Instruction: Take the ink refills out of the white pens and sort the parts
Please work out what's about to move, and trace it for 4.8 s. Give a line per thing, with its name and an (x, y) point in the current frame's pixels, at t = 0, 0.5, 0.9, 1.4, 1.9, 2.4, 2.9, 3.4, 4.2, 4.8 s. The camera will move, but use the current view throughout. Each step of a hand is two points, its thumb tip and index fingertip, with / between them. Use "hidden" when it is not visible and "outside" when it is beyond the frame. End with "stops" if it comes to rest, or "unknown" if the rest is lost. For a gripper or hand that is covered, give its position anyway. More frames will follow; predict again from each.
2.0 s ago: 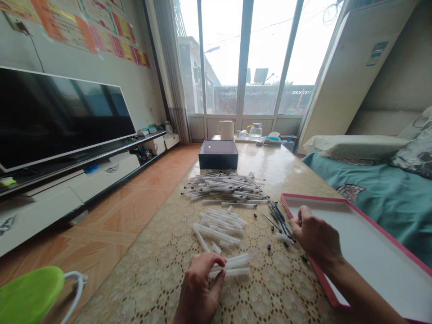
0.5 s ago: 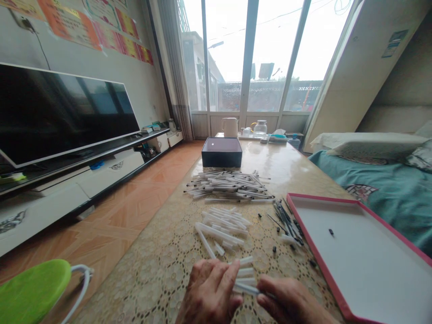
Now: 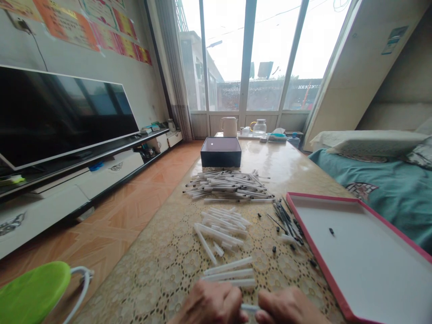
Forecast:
white pen: (250, 309) (284, 294) (262, 263) (227, 260) (226, 257) (226, 256) (226, 257) (226, 256) (226, 256) (220, 250)
left hand: (247, 310)/(235, 314) (212, 276)/(208, 297) (223, 261)/(227, 250) (217, 254)/(219, 252) (217, 252)/(218, 251) (217, 252)/(218, 251) (218, 253)/(219, 252) (219, 253)/(219, 251) (219, 252)/(219, 251) (212, 248)/(211, 245)
right hand: (254, 313)/(270, 321) (282, 298)/(296, 310) (265, 271)/(269, 282) (256, 253)/(253, 275) (252, 266)/(253, 277) (255, 260)/(254, 277) (255, 261)/(256, 280) (252, 263)/(250, 271) (255, 260)/(252, 277) (257, 256)/(259, 267)

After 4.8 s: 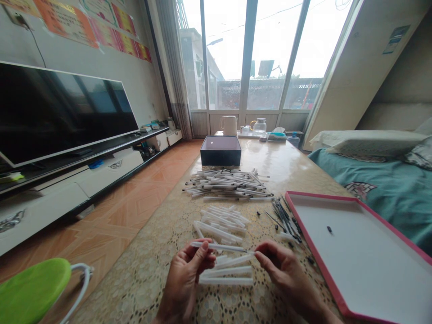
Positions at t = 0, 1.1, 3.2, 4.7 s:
thin ink refill: (251, 253) (287, 225) hidden hidden
left hand: (211, 244)/(210, 242) (216, 257)/(218, 251) (203, 269)/(200, 290) (231, 233)/(232, 235)
right hand: (255, 253)/(257, 264) (290, 227)/(287, 227) unknown

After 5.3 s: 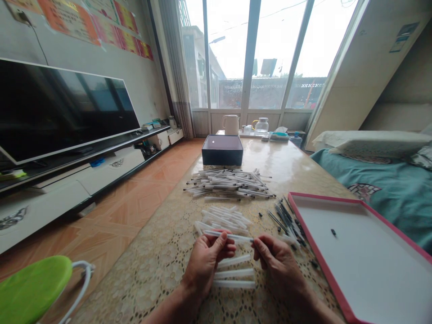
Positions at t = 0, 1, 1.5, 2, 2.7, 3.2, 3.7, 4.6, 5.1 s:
white pen: (229, 237) (228, 237) (229, 238) (229, 237) (228, 237) (228, 237) (228, 237) (228, 247) hidden
bunch of translucent pen tubes: (235, 273) (235, 273) (235, 273) (235, 273) (235, 273) (235, 273) (235, 273) (235, 272) (232, 251)
left hand: (230, 233)/(229, 234) (230, 234)/(230, 236) (229, 234)/(230, 236) (230, 234)/(229, 235) (230, 234)/(230, 236) (230, 235)/(231, 236) (229, 233)/(228, 235) (234, 267)/(232, 230) (225, 261)/(231, 228)
right hand: (255, 241)/(256, 256) (252, 245)/(250, 248) (255, 243)/(253, 258) (252, 245)/(250, 250) (254, 244)/(250, 252) (256, 242)/(252, 256) (251, 245)/(251, 244) (290, 224)/(292, 216) (267, 236)/(262, 231)

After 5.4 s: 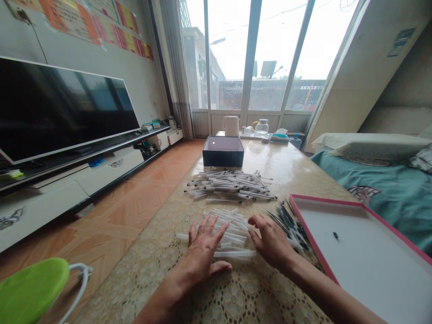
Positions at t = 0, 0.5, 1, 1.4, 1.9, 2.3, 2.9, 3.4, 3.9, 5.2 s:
white pen: hidden (239, 194) (240, 238) (247, 274) (283, 250) (261, 249) (244, 253) (237, 247) stops
left hand: (230, 267)/(228, 225) (236, 284)/(235, 230) (229, 244)/(230, 224) (247, 276)/(238, 277) (219, 236)/(215, 259) (227, 241)/(227, 222) (239, 249)/(240, 248) (232, 242)/(231, 244) stops
right hand: (253, 229)/(249, 227) (244, 198)/(241, 197) (264, 242)/(258, 243) (255, 281)/(260, 293) (275, 260)/(283, 269) (263, 260)/(265, 270) (264, 259)/(262, 278) (262, 256)/(266, 277) (261, 257)/(261, 271) (263, 255)/(262, 267)

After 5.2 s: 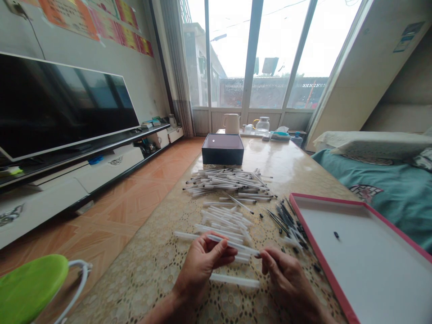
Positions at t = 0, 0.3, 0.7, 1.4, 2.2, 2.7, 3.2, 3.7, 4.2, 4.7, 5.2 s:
white pen: (233, 245) (233, 245) (233, 244) (230, 242) (235, 257) (230, 257) (229, 257) hidden hidden hidden hidden
white pen: (240, 203) (240, 203) (240, 203) (240, 203) (240, 203) (240, 203) (238, 203) (243, 262) (250, 279) (254, 280) (267, 251)
thin ink refill: hidden hidden hidden (258, 251) (300, 218) hidden hidden hidden hidden hidden hidden
left hand: (230, 240)/(227, 243) (229, 240)/(227, 242) (229, 240)/(227, 243) (227, 238)/(225, 241) (232, 260)/(234, 258) (229, 259)/(233, 257) (227, 251)/(231, 253) (235, 258)/(233, 262) (245, 279)/(236, 284) (238, 261)/(227, 293) (231, 273)/(228, 259)
right hand: (261, 255)/(260, 267) (262, 255)/(261, 266) (263, 255)/(262, 270) (261, 255)/(261, 256) (307, 234)/(310, 242) (272, 241)/(274, 250) (244, 206)/(243, 207) (269, 272)/(267, 278) (256, 285)/(267, 298) (269, 285)/(282, 294) (270, 261)/(279, 272)

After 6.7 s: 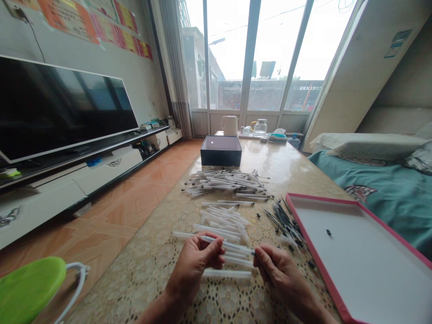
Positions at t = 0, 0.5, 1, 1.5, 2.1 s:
right hand: (254, 250)/(257, 271) (252, 254)/(250, 258) (253, 252)/(251, 259) (255, 250)/(254, 268) (253, 251)/(251, 261)

